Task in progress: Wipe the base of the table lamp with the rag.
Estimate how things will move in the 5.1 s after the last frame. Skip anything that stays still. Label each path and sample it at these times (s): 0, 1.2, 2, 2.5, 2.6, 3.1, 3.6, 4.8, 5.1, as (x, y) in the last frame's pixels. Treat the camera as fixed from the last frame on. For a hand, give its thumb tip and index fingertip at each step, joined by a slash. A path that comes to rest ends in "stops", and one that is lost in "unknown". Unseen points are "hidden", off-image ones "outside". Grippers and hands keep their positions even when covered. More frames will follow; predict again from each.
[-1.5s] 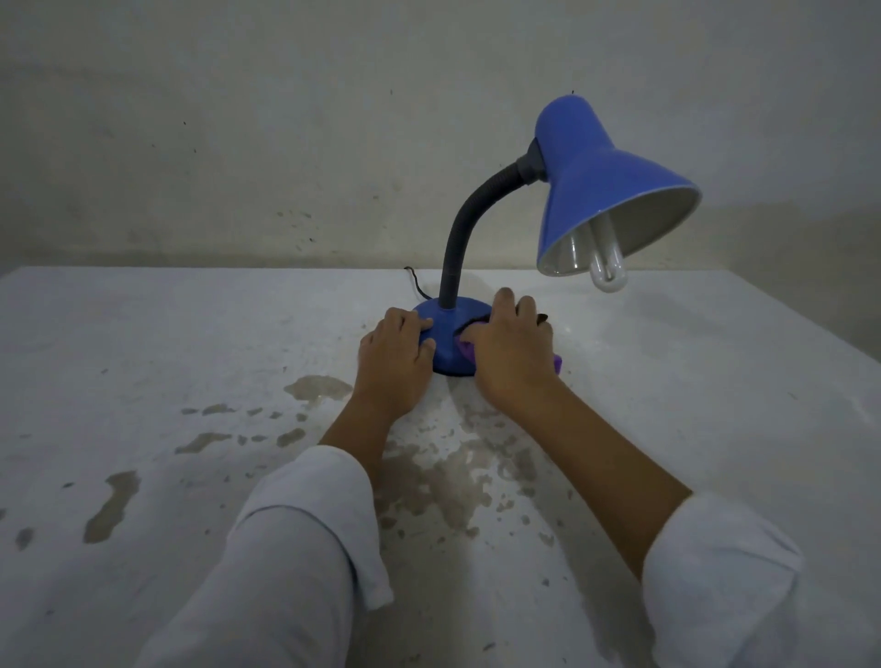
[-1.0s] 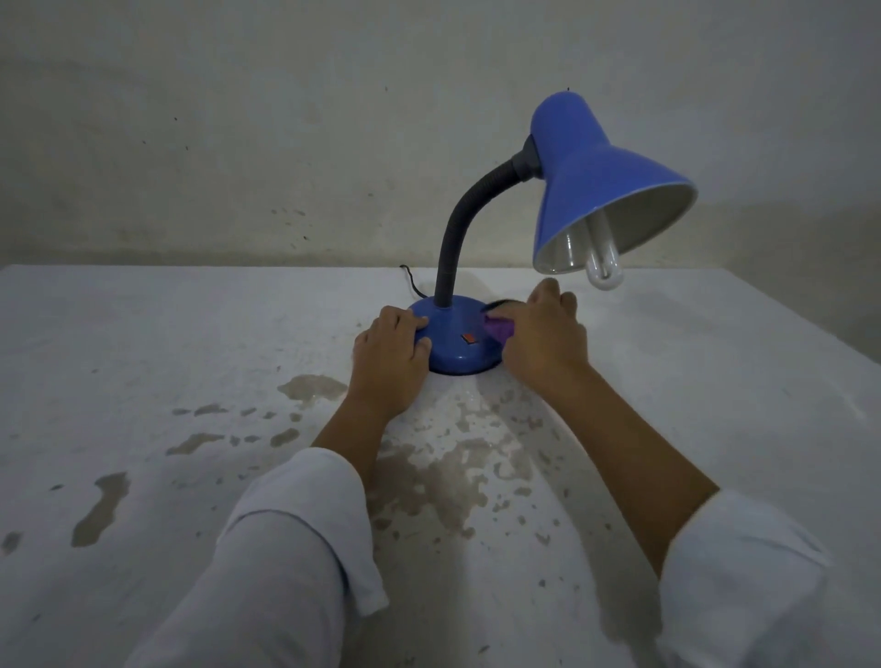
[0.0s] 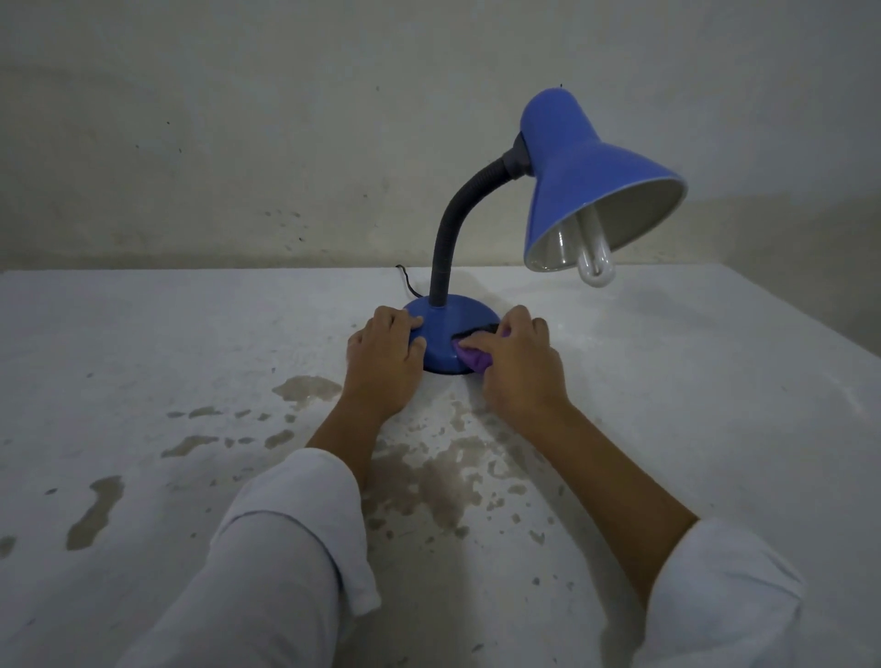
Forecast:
purple rag: (476, 357) (473, 359) (496, 358) (452, 322) (452, 323) (460, 307) (509, 350) (513, 342) (496, 373)
right hand: (481, 360)/(472, 329) (482, 368)/(473, 337) (491, 366)/(491, 335) (468, 331)/(432, 301) (467, 332)/(435, 301) (464, 328)/(447, 288) (504, 349)/(486, 336) (517, 353)/(508, 332) (496, 389)/(492, 354)

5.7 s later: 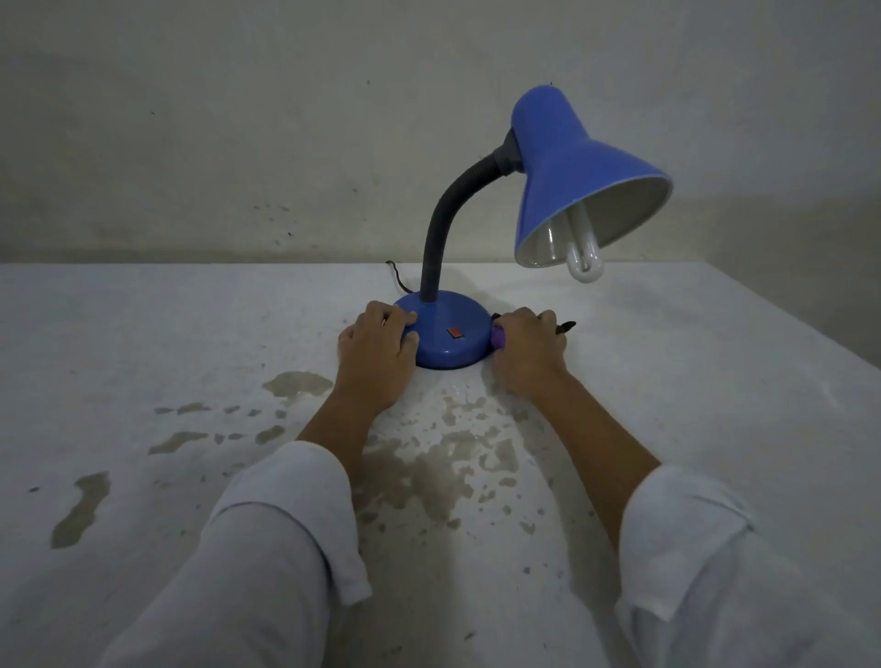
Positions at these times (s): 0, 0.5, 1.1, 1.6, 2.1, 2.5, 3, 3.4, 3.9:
purple rag: (498, 336) (463, 378) (408, 384) (442, 387) (392, 380) (400, 377) (385, 387) (369, 392) (397, 392)
left hand: (409, 329)/(408, 311) (409, 330)/(409, 314) (407, 320)/(407, 328) (402, 311)/(410, 329) (391, 297)/(412, 323) (354, 332)/(380, 327) (373, 348)/(369, 343) (356, 342)/(345, 337) (395, 340)/(357, 318)
right hand: (507, 351)/(498, 334) (459, 391)/(462, 356) (412, 388)/(418, 366) (443, 393)/(434, 369) (401, 383)/(398, 360) (400, 400)/(392, 353) (393, 355)/(399, 339) (413, 366)/(407, 346) (459, 336)/(474, 305)

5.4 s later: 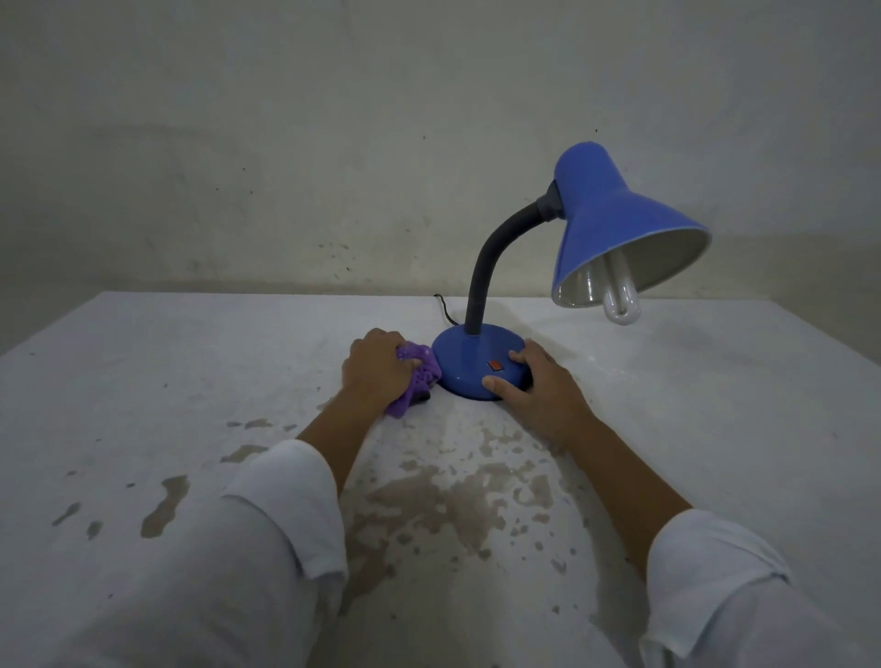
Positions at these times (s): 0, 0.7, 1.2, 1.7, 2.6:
purple rag: (416, 377) (423, 382) (423, 340) (421, 383) (588, 504)
left hand: (413, 354)/(401, 359) (419, 361)/(421, 359) (415, 327)/(421, 325) (419, 352)/(400, 345) (565, 476)/(546, 461)
right hand: (487, 380)/(509, 357) (457, 388)/(503, 349) (458, 389)/(502, 352) (476, 375)/(491, 375) (602, 438)/(611, 444)

